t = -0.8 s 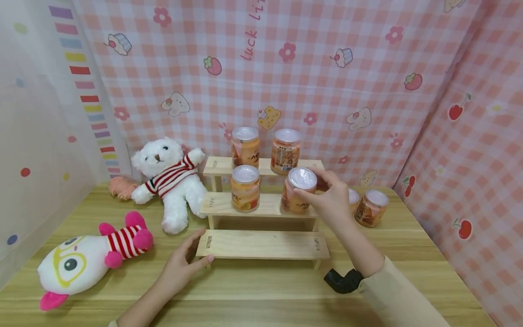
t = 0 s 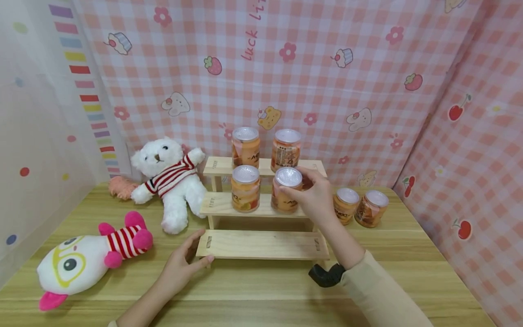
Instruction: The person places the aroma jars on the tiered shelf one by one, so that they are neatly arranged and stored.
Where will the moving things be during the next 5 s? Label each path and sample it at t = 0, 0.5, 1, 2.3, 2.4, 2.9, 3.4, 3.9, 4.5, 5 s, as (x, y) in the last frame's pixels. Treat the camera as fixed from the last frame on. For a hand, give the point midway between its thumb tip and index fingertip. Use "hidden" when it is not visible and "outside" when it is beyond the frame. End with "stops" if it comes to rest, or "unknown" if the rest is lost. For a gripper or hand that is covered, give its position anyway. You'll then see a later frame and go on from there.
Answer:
orange aroma jar with silver lid: (372, 208) (372, 208) (372, 208) (372, 208) (372, 208) (371, 209) (371, 209) (376, 216) (376, 222) (356, 226)
right hand: (284, 177) (285, 175) (301, 183) (373, 194) (372, 193) (369, 193) (370, 194) (374, 200) (373, 208) (353, 213)

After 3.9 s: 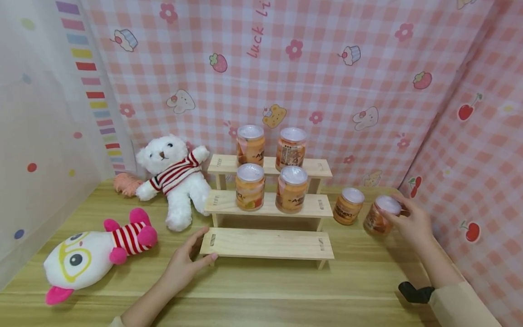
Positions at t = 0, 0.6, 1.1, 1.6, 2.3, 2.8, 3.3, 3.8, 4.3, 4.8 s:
orange aroma jar with silver lid: (382, 216) (382, 223) (361, 227) (320, 231) (264, 236) (250, 233) stops
right hand: (379, 200) (379, 208) (359, 214) (318, 218) (261, 225) (246, 222) (246, 216) (259, 220) (298, 225) (333, 211)

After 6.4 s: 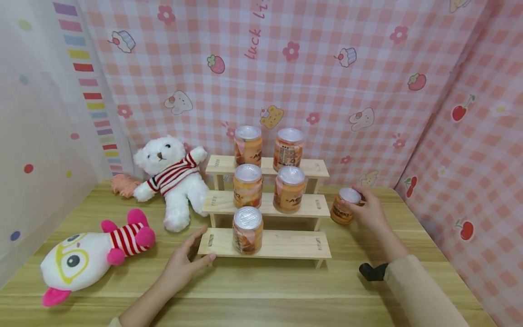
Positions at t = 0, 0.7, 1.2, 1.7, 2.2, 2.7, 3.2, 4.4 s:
orange aroma jar with silver lid: (346, 206) (349, 211) (353, 216) (351, 225) (331, 228) (309, 231) (294, 235) (291, 233)
right hand: (342, 191) (346, 196) (349, 202) (347, 209) (327, 214) (305, 217) (288, 221) (287, 217)

